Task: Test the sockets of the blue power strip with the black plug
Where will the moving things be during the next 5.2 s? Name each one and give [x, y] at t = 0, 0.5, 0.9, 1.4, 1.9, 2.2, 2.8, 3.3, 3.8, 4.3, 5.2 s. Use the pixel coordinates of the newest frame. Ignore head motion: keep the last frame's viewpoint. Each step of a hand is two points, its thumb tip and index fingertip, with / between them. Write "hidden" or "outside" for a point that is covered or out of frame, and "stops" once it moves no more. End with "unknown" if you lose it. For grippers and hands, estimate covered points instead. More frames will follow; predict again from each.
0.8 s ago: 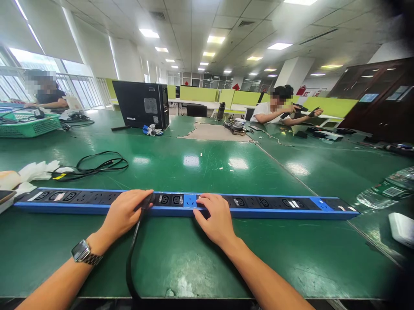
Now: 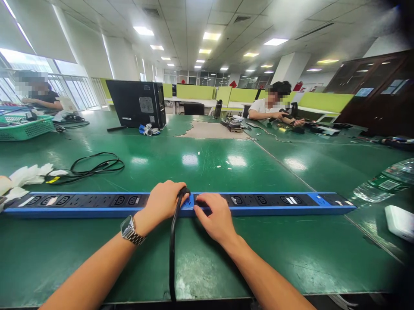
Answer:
black plug with cable: [184, 191] [188, 200] [188, 200] [197, 189] [238, 196] [231, 196] [228, 198] [224, 201] [225, 200] [203, 196] [191, 193]
left hand: [187, 195]/[185, 196] [186, 202]/[189, 196] [182, 208]/[188, 185] [187, 209]/[186, 181] [190, 211]/[186, 182] [191, 210]/[187, 182] [191, 210]/[187, 183] [191, 211]/[188, 183] stops
right hand: [197, 206]/[195, 202] [197, 206]/[195, 202] [191, 208]/[192, 194] [193, 192]/[197, 186] [236, 197]/[237, 197] [226, 196]/[229, 196] [223, 201]/[225, 199] [220, 209]/[221, 191] [224, 208]/[228, 190] [201, 198]/[203, 191] [184, 196]/[188, 196]

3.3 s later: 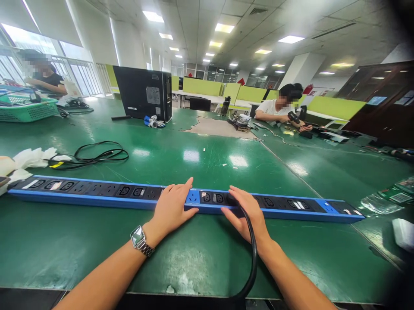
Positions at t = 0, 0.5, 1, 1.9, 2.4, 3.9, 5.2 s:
black plug with cable: [231, 199] [232, 198] [210, 193] [197, 188] [195, 198] [151, 188] [191, 189]
left hand: [195, 207]/[195, 178] [195, 206]/[195, 178] [195, 206]/[193, 178] [193, 206]/[193, 178] [191, 209]/[199, 183] [152, 192]/[158, 186] [196, 192]/[196, 190]
right hand: [227, 207]/[229, 189] [230, 206]/[236, 188] [208, 194]/[210, 187] [189, 191]/[194, 191] [199, 206]/[195, 188] [206, 198]/[205, 194] [207, 198]/[205, 195]

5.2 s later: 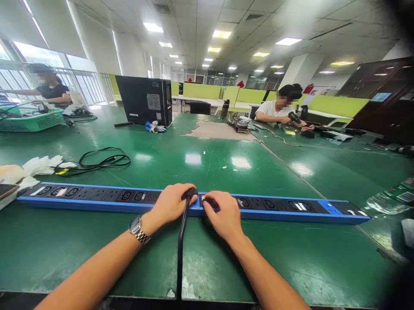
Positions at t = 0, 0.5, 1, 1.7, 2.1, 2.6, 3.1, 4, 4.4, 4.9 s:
black plug with cable: [191, 193] [191, 193] [194, 200] [236, 191] [237, 195] stops
left hand: [195, 196]/[196, 193] [194, 199]/[194, 193] [193, 205]/[198, 193] [197, 211]/[196, 180] [197, 212]/[196, 182] [197, 212]/[197, 184] stops
right hand: [207, 202]/[205, 199] [207, 202]/[205, 199] [204, 205]/[203, 199] [237, 190]/[235, 187] [236, 195]/[233, 192] [232, 195]/[229, 192] [232, 200]/[232, 196] [233, 200]/[237, 202] [233, 201]/[237, 201] [234, 202]/[236, 194]

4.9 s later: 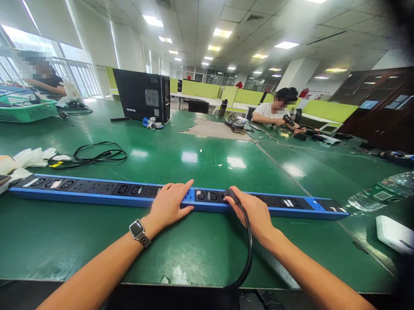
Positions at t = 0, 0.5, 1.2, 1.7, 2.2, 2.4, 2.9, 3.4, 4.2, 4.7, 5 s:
black plug with cable: [229, 194] [229, 192] [226, 198] [227, 196] [195, 190] [196, 189] [192, 191] [191, 195] [191, 198] [165, 173] [135, 182]
left hand: [191, 206]/[193, 181] [191, 206]/[193, 181] [191, 206]/[193, 182] [192, 206]/[194, 181] [189, 203]/[191, 177] [188, 203]/[190, 177] [185, 203]/[190, 177] [188, 203]/[195, 184] [188, 199]/[196, 191] [169, 177]/[168, 167] [139, 179]/[139, 174]
right hand: [227, 197]/[230, 190] [226, 194]/[228, 194] [221, 205]/[226, 191] [223, 196]/[229, 190] [188, 190]/[193, 189] [188, 188]/[194, 189] [184, 189]/[192, 192] [186, 194]/[191, 192] [206, 191]/[206, 191] stops

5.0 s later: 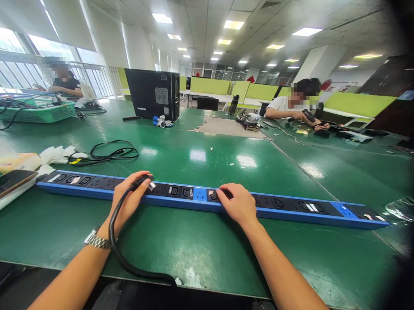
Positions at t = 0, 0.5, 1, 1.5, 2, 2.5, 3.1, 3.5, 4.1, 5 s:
black plug with cable: [146, 180] [159, 188] [159, 188] [198, 189] [201, 194] [200, 193] [245, 190] [240, 193] [242, 197] [241, 201]
left hand: [150, 177]/[150, 172] [163, 191]/[165, 183] [163, 193]/[162, 183] [203, 193]/[201, 186] [204, 199]/[205, 189] [194, 201]/[198, 178] [199, 207]/[199, 179] stops
right hand: [219, 190]/[218, 191] [219, 190]/[219, 191] [219, 190]/[218, 192] [219, 190]/[218, 191] [214, 196]/[213, 189] [198, 192]/[200, 186] [242, 188]/[239, 186] [237, 192]/[234, 188] [236, 201]/[238, 189] [238, 206]/[235, 195]

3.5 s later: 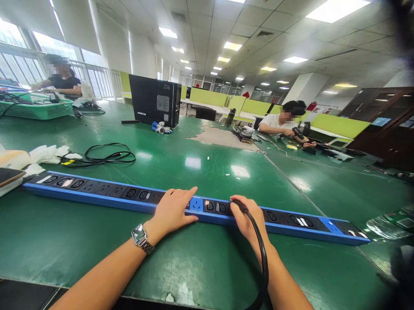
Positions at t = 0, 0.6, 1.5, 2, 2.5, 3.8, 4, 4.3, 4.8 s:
black plug with cable: [236, 204] [238, 209] [238, 213] [236, 210] stops
right hand: [234, 203]/[230, 199] [232, 212]/[235, 201] [235, 217]/[232, 206] [234, 216]/[238, 205] [235, 215]/[246, 207] [237, 220]/[241, 206] [236, 220]/[238, 207] [235, 220]/[238, 209] [236, 213]/[239, 203]

